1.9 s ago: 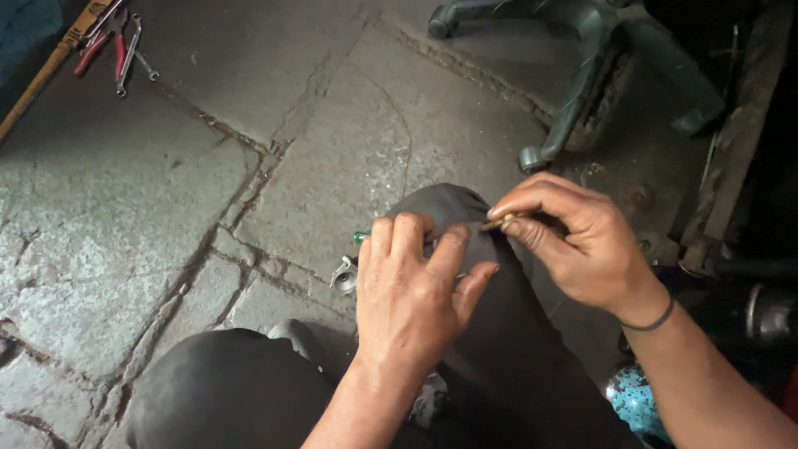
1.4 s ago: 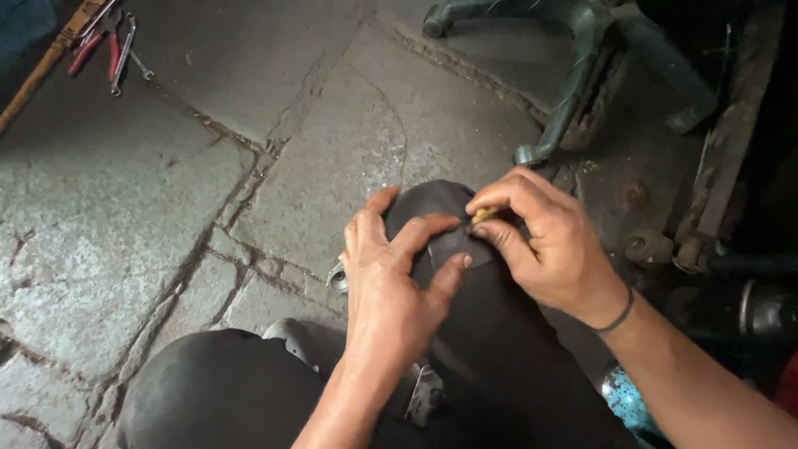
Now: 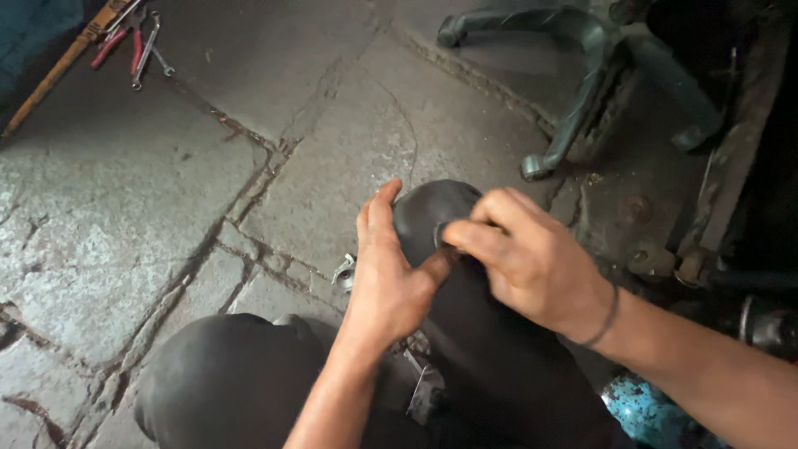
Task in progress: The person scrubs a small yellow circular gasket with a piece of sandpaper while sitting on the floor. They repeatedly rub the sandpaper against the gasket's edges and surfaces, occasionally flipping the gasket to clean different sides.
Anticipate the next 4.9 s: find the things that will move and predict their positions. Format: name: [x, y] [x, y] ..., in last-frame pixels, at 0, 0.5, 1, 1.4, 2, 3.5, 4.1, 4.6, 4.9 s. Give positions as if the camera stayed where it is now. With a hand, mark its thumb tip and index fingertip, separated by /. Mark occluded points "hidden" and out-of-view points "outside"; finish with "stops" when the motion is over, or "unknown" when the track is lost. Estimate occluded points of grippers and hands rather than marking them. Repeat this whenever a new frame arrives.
yellow circular gasket: hidden hidden hidden [545, 204] [530, 215] [514, 207] [494, 216] [473, 217] [446, 202]
dark gray sandpaper piece: [444, 239] [448, 243] [465, 243] [479, 243] [473, 244] [464, 230] [442, 221] [406, 214] [378, 209]
left hand: [448, 256]/[390, 181] [449, 259]/[395, 177] [444, 259]/[396, 176] [467, 261]/[417, 186] [451, 234]/[439, 227] [465, 258]/[444, 191] [447, 230]/[444, 222] [430, 221]/[427, 204] [397, 213]/[409, 201]
right hand: [472, 243]/[447, 228] [467, 233]/[446, 220] [460, 246]/[431, 234] [532, 198]/[524, 177] [546, 194]/[507, 195] [507, 207]/[506, 172] [492, 260]/[479, 184] [460, 261]/[459, 203] [449, 213]/[440, 178]

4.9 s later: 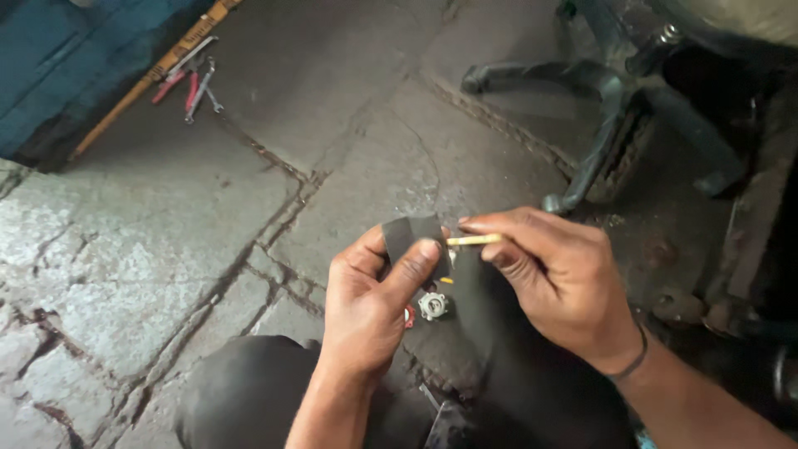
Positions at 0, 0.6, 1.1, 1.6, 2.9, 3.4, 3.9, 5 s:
yellow circular gasket: [476, 239] [434, 231] [345, 183] [336, 177] [364, 209] [382, 215] [394, 202] [394, 209]
dark gray sandpaper piece: [413, 243] [397, 235] [399, 197] [433, 199] [435, 160] [407, 171] [414, 174] [398, 182]
left hand: [431, 247]/[441, 237] [381, 211]/[406, 214] [370, 231]/[365, 182] [340, 199]/[329, 178] [389, 204]/[359, 172] [409, 213]/[404, 181] [409, 193]/[404, 170] [397, 200]/[397, 180]
right hand: [479, 249]/[471, 218] [426, 303]/[423, 177] [363, 222]/[349, 190] [430, 167]/[399, 165] [437, 154]/[401, 128] [418, 183]/[403, 164] [425, 170]/[416, 164] [410, 172]/[407, 161]

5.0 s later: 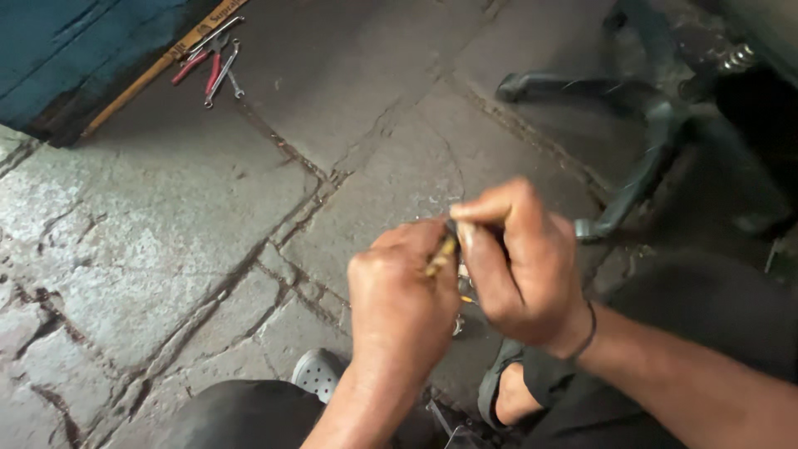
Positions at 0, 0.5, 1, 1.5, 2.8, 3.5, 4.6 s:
yellow circular gasket: [441, 256] [400, 245] [407, 251] [413, 247] [409, 243] [393, 244] [398, 258]
dark gray sandpaper piece: [454, 231] [459, 206] [418, 218] [422, 207] [427, 225] [442, 216] [408, 238]
left hand: [446, 246]/[448, 223] [411, 230]/[410, 202] [410, 241]/[408, 214] [414, 237]/[414, 209] [414, 234]/[416, 212] [403, 230]/[400, 199] [403, 247]/[406, 214]
right hand: [468, 220]/[468, 208] [475, 216]/[471, 181] [430, 226]/[424, 206] [430, 209]/[430, 193] [429, 230]/[432, 212] [445, 212]/[434, 183] [426, 244]/[410, 224]

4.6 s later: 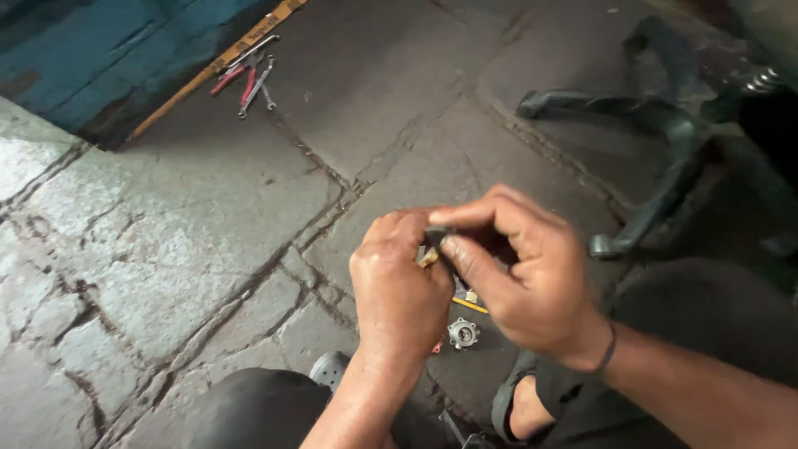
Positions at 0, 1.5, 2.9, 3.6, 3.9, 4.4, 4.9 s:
yellow circular gasket: [429, 257] [433, 242] [445, 257] [445, 251] [448, 216] [449, 225] [423, 220]
left hand: [433, 246]/[438, 216] [436, 239]/[440, 196] [449, 236]/[448, 205] [447, 231]/[439, 201] [449, 230]/[435, 195] [446, 231]/[440, 195] [446, 229]/[442, 197]
right hand: [457, 242]/[443, 223] [456, 240]/[446, 218] [451, 237]/[462, 229] [453, 233]/[465, 224] [456, 238]/[469, 224] stops

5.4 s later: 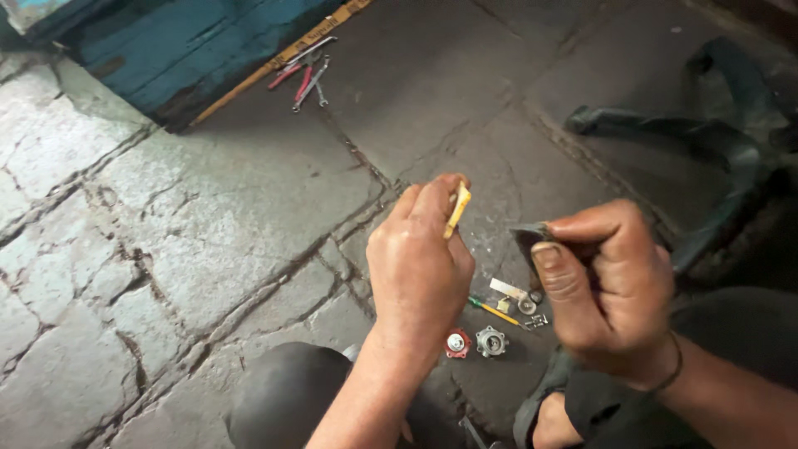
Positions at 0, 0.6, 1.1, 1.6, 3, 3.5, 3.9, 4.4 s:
yellow circular gasket: [456, 210] [489, 217] [489, 217] hidden [486, 237] [500, 255] [454, 219] [462, 223]
dark gray sandpaper piece: [530, 241] [503, 230] [489, 225] [486, 212] [500, 211] [499, 201] [493, 228] [513, 208]
left hand: [442, 219]/[456, 177] [476, 237]/[482, 189] [476, 230]/[476, 199] [477, 230]/[474, 228] [470, 246]/[479, 202] [483, 250]/[487, 227] [444, 229]/[455, 195] [447, 233]/[461, 195]
right hand: [540, 242]/[562, 227] [505, 236]/[516, 226] [504, 233]/[513, 221] [499, 215]/[509, 205] [509, 221]/[522, 210] [511, 209]/[522, 199] [506, 237]/[512, 223] [522, 215]/[536, 203]

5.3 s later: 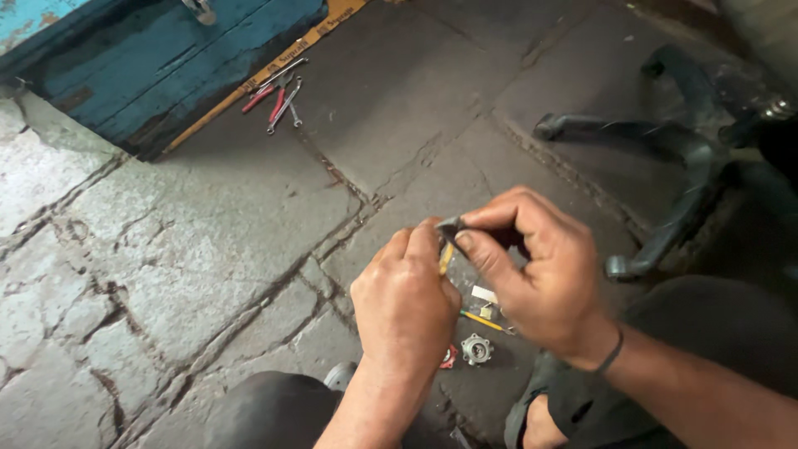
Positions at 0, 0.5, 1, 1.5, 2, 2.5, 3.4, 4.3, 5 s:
yellow circular gasket: [446, 254] [463, 260] [481, 267] [465, 273] [453, 264] [464, 267] [476, 273] [440, 246] [454, 252]
dark gray sandpaper piece: [451, 228] [523, 201] [496, 146] [583, 134] [478, 248] [462, 235] [472, 203] [490, 223] [477, 212]
left hand: [436, 264]/[434, 222] [483, 277]/[489, 247] [466, 271]/[486, 234] [453, 273]/[467, 233] [442, 266]/[453, 226] [450, 269]/[450, 224] [448, 278]/[457, 230] [460, 236]/[456, 215] [474, 239]/[465, 212]
right hand: [464, 233]/[473, 223] [539, 153]/[511, 180] [527, 139]/[526, 130] [598, 113]/[601, 110] [495, 249]/[505, 234] [472, 242]/[485, 227] [492, 205]/[500, 197] [496, 204]/[480, 207] [490, 222]/[487, 211]

